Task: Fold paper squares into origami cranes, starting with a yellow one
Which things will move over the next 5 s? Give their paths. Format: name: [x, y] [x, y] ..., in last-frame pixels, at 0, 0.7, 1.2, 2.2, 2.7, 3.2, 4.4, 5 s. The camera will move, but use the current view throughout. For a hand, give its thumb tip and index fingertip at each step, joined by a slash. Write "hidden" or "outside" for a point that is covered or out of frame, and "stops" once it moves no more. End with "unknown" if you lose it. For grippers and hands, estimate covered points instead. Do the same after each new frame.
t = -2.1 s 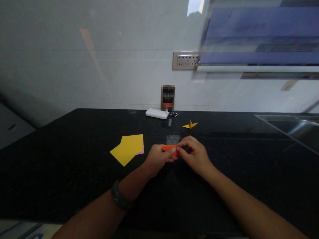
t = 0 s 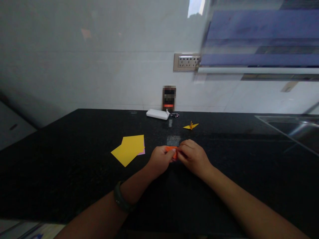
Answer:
orange folded origami paper: [172, 151] [172, 152] [175, 152] [175, 153] [175, 153] [175, 150] [177, 148] [178, 145]
left hand: [175, 150]/[178, 156] [173, 147]/[177, 151] [176, 146]/[176, 150] [175, 145]/[176, 149] [177, 148]/[175, 149] [179, 149]/[177, 151] [175, 147]/[178, 148] [177, 149]/[178, 147]

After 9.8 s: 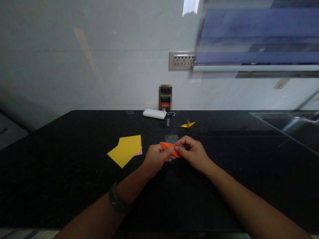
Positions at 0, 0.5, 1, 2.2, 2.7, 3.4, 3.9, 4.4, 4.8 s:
left hand: [175, 149]/[176, 150] [173, 148]/[176, 150] [174, 146]/[175, 150] [171, 144]/[171, 147] [172, 145]/[172, 148] [172, 145]/[172, 147] [174, 147]/[172, 148] [175, 149]/[174, 149] [175, 149]/[171, 145]
right hand: [176, 147]/[176, 147] [177, 152]/[173, 153] [178, 150]/[175, 151] [172, 150]/[175, 153] [174, 146]/[174, 149] [173, 147]/[173, 148] [173, 149]/[169, 151] [174, 150]/[170, 153] [173, 151]/[172, 155]

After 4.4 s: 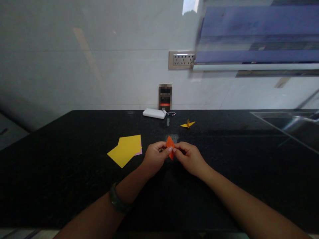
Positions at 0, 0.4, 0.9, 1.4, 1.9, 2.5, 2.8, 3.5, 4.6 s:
left hand: [174, 149]/[174, 149] [175, 149]/[171, 145] [173, 148]/[171, 150] [174, 148]/[171, 149] [170, 143]/[172, 145] [174, 148]/[172, 150] [176, 150]/[175, 151] [173, 149]/[173, 151] [170, 149]/[174, 150]
right hand: [174, 150]/[170, 153] [173, 151]/[172, 155] [172, 152]/[169, 156] [171, 152]/[175, 160] [173, 150]/[176, 158] [176, 147]/[175, 152] [176, 145]/[176, 145] [174, 147]/[175, 148] [174, 148]/[173, 149]

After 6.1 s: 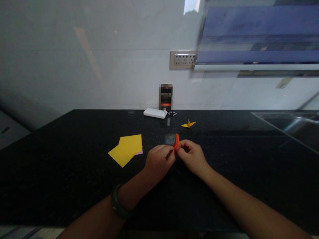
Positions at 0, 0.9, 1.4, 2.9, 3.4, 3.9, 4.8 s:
orange folded origami paper: [176, 144] [176, 144] [175, 145] [175, 149] [174, 148] [173, 148] [172, 153]
right hand: [177, 148]/[175, 149] [176, 146]/[173, 147] [175, 147]/[174, 149] [175, 146]/[178, 142] [173, 149]/[174, 149] stops

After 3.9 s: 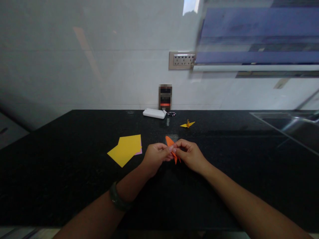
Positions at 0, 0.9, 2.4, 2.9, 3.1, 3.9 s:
right hand: [173, 148]/[172, 150] [173, 148]/[172, 151] [178, 143]/[175, 146] [179, 143]/[177, 142] [181, 141]/[178, 143] [175, 144]/[177, 147]

